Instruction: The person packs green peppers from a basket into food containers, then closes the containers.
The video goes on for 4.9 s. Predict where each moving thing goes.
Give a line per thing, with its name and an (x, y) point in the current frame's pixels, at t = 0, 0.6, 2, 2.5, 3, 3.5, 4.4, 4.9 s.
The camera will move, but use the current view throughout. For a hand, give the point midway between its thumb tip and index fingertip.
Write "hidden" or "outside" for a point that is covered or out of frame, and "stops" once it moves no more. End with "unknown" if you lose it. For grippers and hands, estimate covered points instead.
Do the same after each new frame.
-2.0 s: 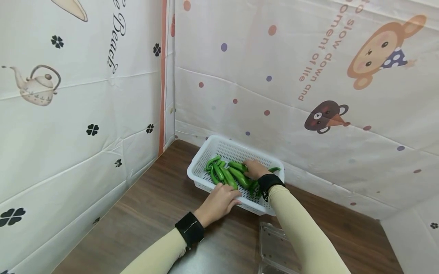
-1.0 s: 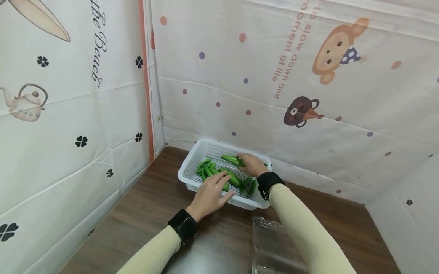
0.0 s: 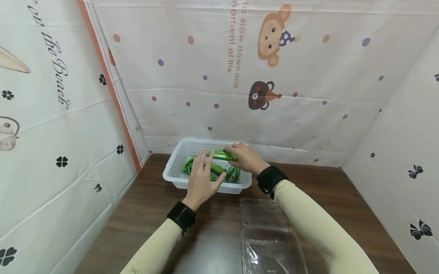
large green pepper: (224, 155) (236, 161) (256, 180) (263, 187) (269, 196) (273, 206) (273, 223) (272, 230)
left hand: (219, 163) (228, 166) (245, 178) (250, 187) (253, 198) (250, 210) (257, 241) (256, 248)
right hand: (227, 158) (239, 164) (263, 184) (270, 193) (278, 202) (282, 214) (280, 230) (279, 237)

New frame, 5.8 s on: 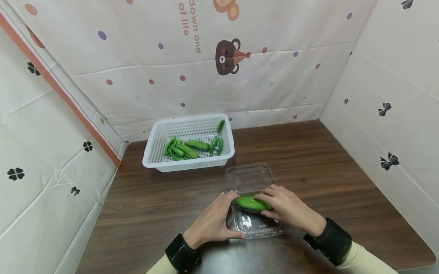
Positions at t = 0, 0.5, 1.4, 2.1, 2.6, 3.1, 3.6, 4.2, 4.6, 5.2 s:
right hand: (261, 208) (259, 210) (259, 211) (260, 210) (260, 207) (261, 207) (260, 203) (243, 175) (223, 154) (207, 140)

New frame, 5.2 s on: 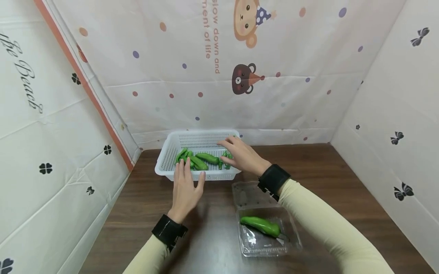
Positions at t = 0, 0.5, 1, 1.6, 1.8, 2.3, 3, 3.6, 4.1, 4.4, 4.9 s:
right hand: (220, 152) (214, 150) (210, 151) (206, 152) (205, 154) (203, 155) (203, 158) (204, 160) (204, 161) (204, 161) (201, 156)

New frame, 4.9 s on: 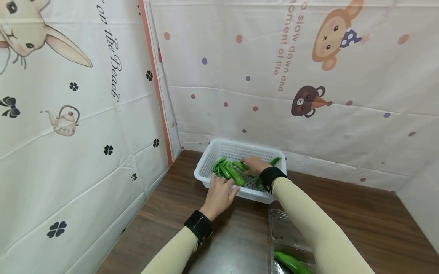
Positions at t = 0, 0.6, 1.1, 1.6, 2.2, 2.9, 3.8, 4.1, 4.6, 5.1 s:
large green pepper: (244, 167) (245, 163) (247, 161) (252, 165) (260, 172) (273, 182) (286, 194) (292, 198) (299, 208) (308, 218)
left hand: (238, 187) (240, 184) (243, 178) (249, 179) (255, 182) (266, 189) (273, 195) (278, 199) (284, 207) (289, 222)
right hand: (244, 169) (245, 165) (247, 164) (253, 167) (260, 174) (275, 186) (290, 198) (296, 203) (303, 212) (313, 223)

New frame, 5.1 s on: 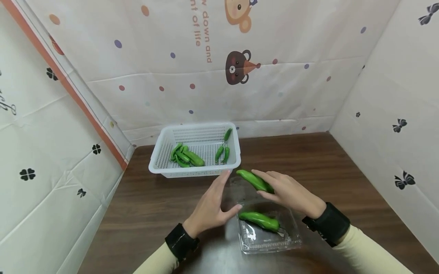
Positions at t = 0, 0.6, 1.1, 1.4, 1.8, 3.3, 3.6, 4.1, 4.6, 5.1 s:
large green pepper: (254, 181) (259, 196) (261, 212) (261, 220) (260, 224) (258, 228) (257, 228) (258, 229) stops
left hand: (236, 190) (244, 210) (248, 225) (248, 226) (249, 226) (250, 226) (250, 226) (246, 219) (240, 207) (221, 187)
right hand: (258, 184) (262, 201) (263, 216) (262, 224) (262, 229) (260, 234) (260, 233) (258, 227) (248, 214) (234, 193)

